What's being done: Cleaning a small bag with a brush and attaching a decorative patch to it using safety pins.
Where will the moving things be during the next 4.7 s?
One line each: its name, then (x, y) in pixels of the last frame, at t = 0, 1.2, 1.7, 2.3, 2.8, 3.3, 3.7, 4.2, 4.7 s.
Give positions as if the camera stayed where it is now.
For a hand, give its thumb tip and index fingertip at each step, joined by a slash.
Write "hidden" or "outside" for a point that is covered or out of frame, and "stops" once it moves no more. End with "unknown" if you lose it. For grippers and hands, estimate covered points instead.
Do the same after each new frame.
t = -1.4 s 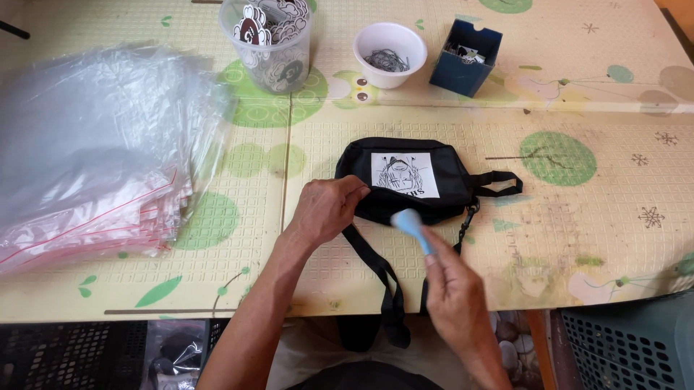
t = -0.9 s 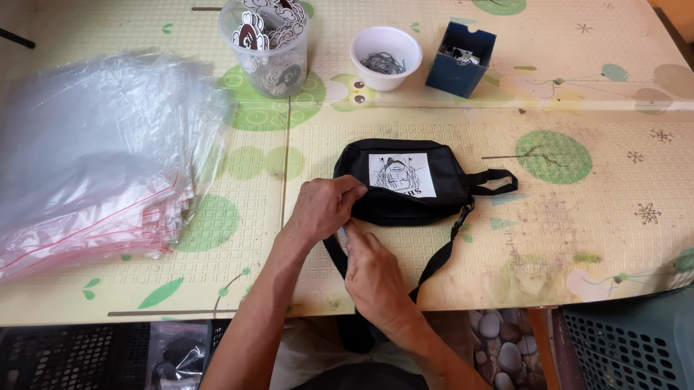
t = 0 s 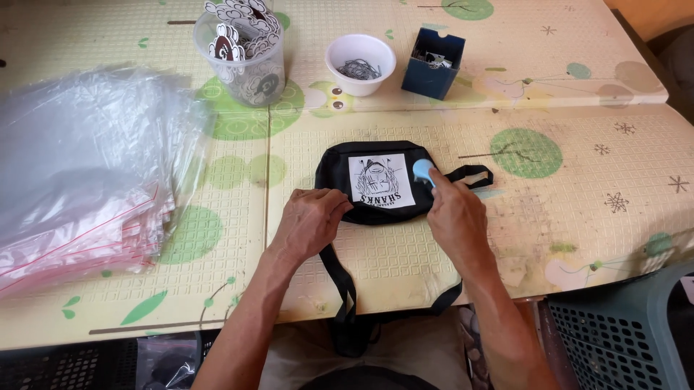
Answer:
light blue brush: (427, 175) (518, 182) (520, 196) stops
left hand: (345, 204)/(344, 209) (348, 200)/(342, 205) (349, 194)/(345, 199) (345, 196)/(341, 202) (324, 184)/(342, 190) (316, 181)/(344, 190) (329, 183)/(347, 197) (391, 213)/(388, 210) (389, 198)/(378, 207)
right hand: (438, 192)/(430, 171) (524, 202)/(524, 190) (458, 235)/(471, 217) (393, 228)/(404, 203) (353, 234)/(361, 233) (326, 216)/(334, 217) (379, 220)/(384, 227) (417, 232)/(421, 230) (411, 203)/(420, 194)

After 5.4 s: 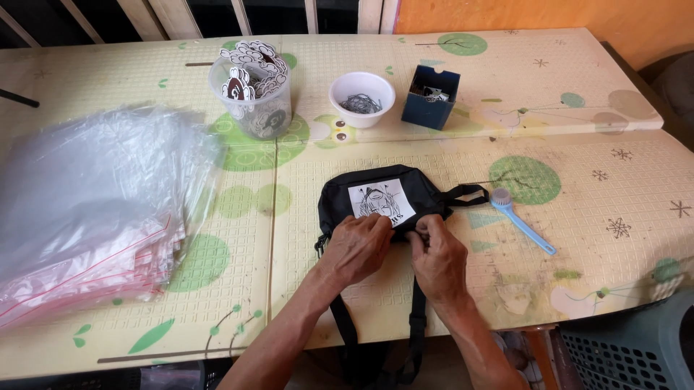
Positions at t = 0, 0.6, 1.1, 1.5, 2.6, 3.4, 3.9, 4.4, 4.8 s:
right hand: (413, 233)/(419, 230) (421, 235)/(459, 214) (427, 225)/(435, 219) (430, 228)/(450, 201) (425, 240)/(452, 218) (415, 238)/(413, 238) (423, 219)/(448, 192) (432, 249)/(436, 236) (424, 224)/(422, 225)

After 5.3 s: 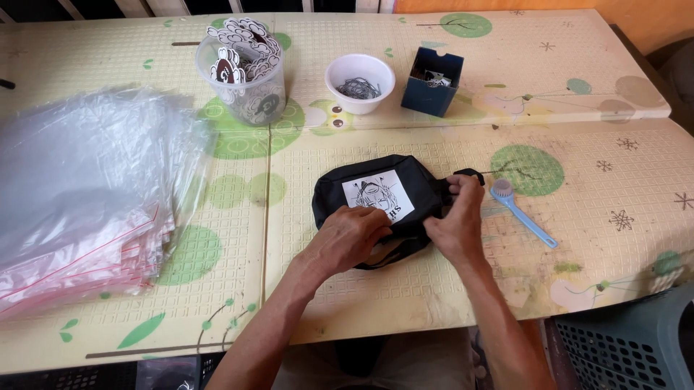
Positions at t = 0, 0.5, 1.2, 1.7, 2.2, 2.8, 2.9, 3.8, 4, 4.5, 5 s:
small black bag with white printed patch: (377, 197) (378, 196) (378, 196) (375, 198) (375, 199) (375, 198) (376, 199) (366, 202) stops
left hand: (384, 228)/(383, 231) (392, 231)/(389, 231) (389, 228)/(387, 230) (386, 228)/(379, 234) (384, 223)/(377, 232) (372, 251)/(379, 233) (371, 252)/(379, 234) (369, 250)/(365, 244) (405, 239)/(402, 229) (404, 224)/(396, 224) (398, 224)/(393, 226)
right hand: (435, 218)/(455, 180) (433, 223)/(440, 222) (398, 239)/(424, 225) (431, 226)/(431, 223) (376, 246)/(385, 247) (378, 246)/(388, 250) (379, 246)/(387, 252) (428, 232)/(442, 234) (419, 233)/(440, 224) (422, 229)/(438, 214) (420, 225)/(428, 223)

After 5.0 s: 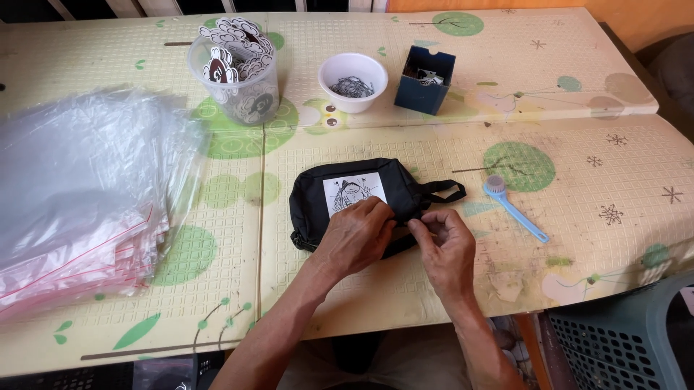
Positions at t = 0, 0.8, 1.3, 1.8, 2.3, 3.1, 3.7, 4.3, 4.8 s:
right hand: (414, 223)/(421, 220) (418, 216)/(425, 203) (416, 219)/(412, 216) (399, 227)/(405, 219) (416, 215)/(419, 212) (405, 220)/(419, 217) (409, 228)/(408, 217) (385, 228)/(404, 231) (393, 229)/(399, 230)

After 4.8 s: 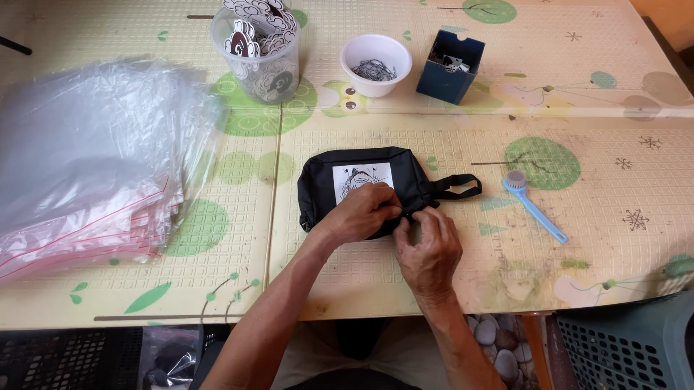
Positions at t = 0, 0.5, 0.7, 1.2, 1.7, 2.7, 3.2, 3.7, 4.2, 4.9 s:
left hand: (399, 208)/(397, 215) (399, 217)/(399, 211) (402, 225)/(416, 210) (398, 223)/(404, 224) (395, 222)/(398, 226) (397, 224)/(400, 227) (401, 222)/(399, 225) (387, 222)/(392, 226) (392, 225)/(389, 227) (329, 229)/(311, 198)
right hand: (407, 218)/(413, 219) (417, 216)/(415, 217) (416, 217)/(414, 219) (418, 217)/(419, 224) (419, 223)/(417, 230) (417, 226)/(418, 233) (418, 226)/(420, 233) (415, 226)/(414, 233) (440, 195)/(435, 197) (385, 58)/(382, 59)

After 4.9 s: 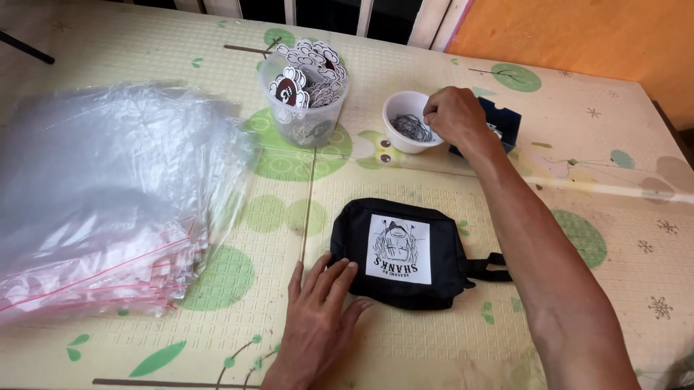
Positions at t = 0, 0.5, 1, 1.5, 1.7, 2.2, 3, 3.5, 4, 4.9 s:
thin grey string with safety pin: hidden hidden (429, 104) (436, 161) (431, 248) (448, 320) (441, 332) (432, 337) (437, 341) (451, 348)
left hand: (369, 301)/(354, 266) (364, 295)/(351, 261) (362, 296)/(351, 263) (366, 259)/(359, 244) (421, 247)/(414, 235) (447, 309)/(436, 283) (435, 324)/(440, 317) (429, 325)/(427, 314) (436, 327)/(429, 314) (444, 348)/(435, 323)
right hand: (428, 120)/(425, 120) (414, 118)/(411, 119) (432, 104)/(430, 101) (434, 153)/(431, 157) (434, 242)/(430, 243) (451, 311)/(448, 313) (444, 335)/(440, 325) (449, 333)/(431, 331) (434, 346)/(448, 319) (463, 354)/(457, 356)

